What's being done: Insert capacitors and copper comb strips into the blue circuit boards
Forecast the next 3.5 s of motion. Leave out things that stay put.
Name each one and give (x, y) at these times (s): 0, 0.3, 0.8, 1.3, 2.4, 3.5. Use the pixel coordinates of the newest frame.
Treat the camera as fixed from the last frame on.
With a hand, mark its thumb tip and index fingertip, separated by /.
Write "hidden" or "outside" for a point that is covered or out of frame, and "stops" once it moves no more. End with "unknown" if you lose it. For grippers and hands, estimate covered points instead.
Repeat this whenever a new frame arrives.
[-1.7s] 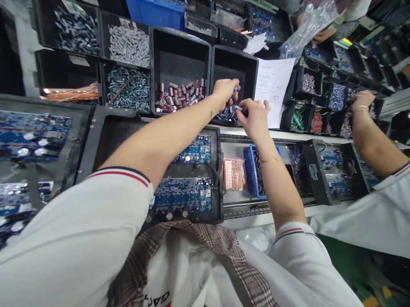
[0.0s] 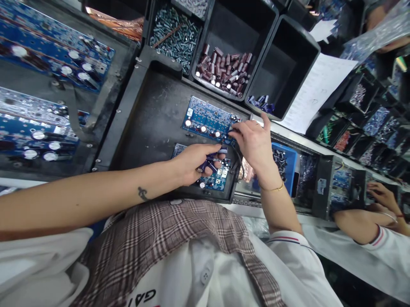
handful of blue capacitors: (210, 162) (208, 164) (209, 166) (207, 167) (205, 169) (202, 180)
blue capacitor: hidden (225, 152) (232, 139) (231, 138) (235, 140) (236, 142)
left hand: (222, 148)/(223, 150) (224, 152)/(227, 150) (219, 152)/(225, 153) (220, 148)/(225, 154) (222, 150)/(228, 154) (213, 173)/(223, 171)
right hand: (234, 134)/(233, 130) (233, 153)/(231, 151) (237, 140)/(233, 138) (235, 140)/(231, 138) (243, 137)/(237, 136) (242, 145)/(243, 145)

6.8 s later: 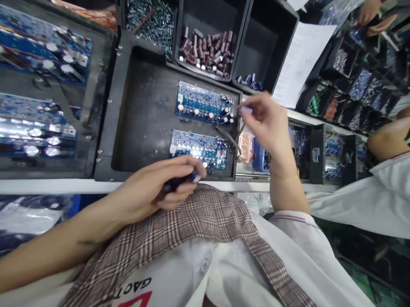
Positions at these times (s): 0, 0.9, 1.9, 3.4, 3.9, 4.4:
handful of blue capacitors: (181, 180) (207, 190) (206, 192) hidden hidden hidden
blue capacitor: hidden hidden hidden (253, 165) (237, 172) (231, 169)
left hand: (196, 168)/(204, 174) (216, 173)/(215, 191) (214, 183)/(217, 186) unknown
right hand: (243, 112)/(239, 104) (220, 163)/(216, 153) (218, 172)/(216, 165) (248, 169)/(248, 162) (233, 174)/(233, 169) (232, 172)/(233, 169)

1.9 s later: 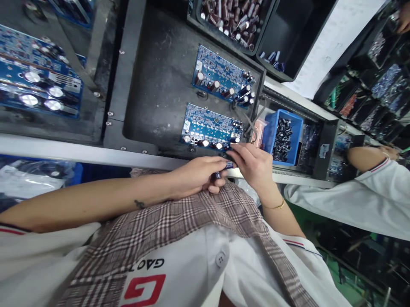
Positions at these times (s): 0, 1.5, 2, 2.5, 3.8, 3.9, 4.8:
blue capacitor: hidden (274, 148) (252, 155) (245, 152) (244, 146) stops
bundle of copper comb strips: hidden hidden hidden hidden (174, 45) (173, 45) (189, 69)
right hand: (232, 154)/(229, 146) (265, 153)/(268, 144) (246, 157)/(247, 152) (245, 155)/(247, 153) (225, 58)/(216, 64) (221, 60)/(212, 66) (221, 48)/(214, 59)

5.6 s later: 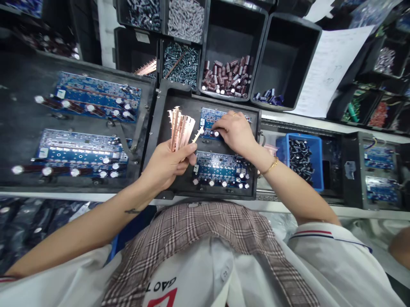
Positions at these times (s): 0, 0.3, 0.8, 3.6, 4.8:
bundle of copper comb strips: (181, 130) (185, 133) (187, 143) (138, 157) (183, 138)
left hand: (197, 146)/(188, 150) (200, 145)/(198, 153) (193, 159)/(193, 162) (159, 197)/(158, 187) (196, 147)/(189, 146)
right hand: (218, 127)/(213, 132) (210, 142)/(205, 142) (218, 167)/(209, 166) (167, 190)/(161, 174) (219, 127)/(213, 130)

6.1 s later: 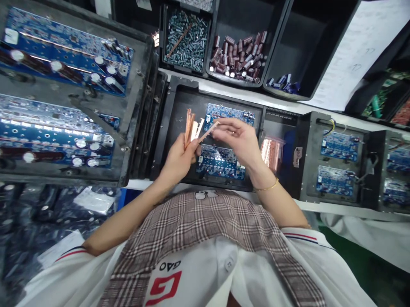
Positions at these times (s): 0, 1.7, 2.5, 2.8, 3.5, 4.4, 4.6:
bundle of copper comb strips: (192, 130) (153, 42) (153, 42) (153, 42) hidden hidden hidden
copper comb strip: (209, 131) (240, 155) (216, 159) (212, 160) hidden hidden hidden
handful of brown capacitors: hidden hidden hidden hidden (208, 164) (209, 155) (211, 156)
left hand: (201, 142)/(200, 138) (203, 24)/outside unknown
right hand: (216, 131)/(212, 123) (245, 158)/(240, 155) (216, 168)/(210, 167) (215, 169)/(209, 167) (234, 140)/(230, 137) (226, 137)/(220, 132) (222, 132)/(218, 133)

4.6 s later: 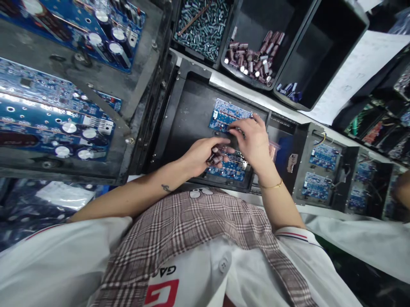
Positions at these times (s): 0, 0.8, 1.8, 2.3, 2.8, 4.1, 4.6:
handful of brown capacitors: (218, 155) (206, 148) (201, 149) (204, 165) (211, 204) (201, 195) (197, 194)
brown capacitor: hidden (216, 134) (217, 124) stops
left hand: (226, 140)/(232, 142) (212, 129)/(214, 142) (206, 135)/(214, 137) (218, 151)/(222, 153) (225, 197)/(230, 196) (205, 187)/(212, 195) (202, 183)/(206, 194)
right hand: (232, 131)/(227, 131) (219, 135)/(215, 127) (218, 123)/(215, 122) (221, 152)/(217, 146) (230, 178)/(226, 174) (222, 178)/(212, 174) (213, 185)/(207, 177)

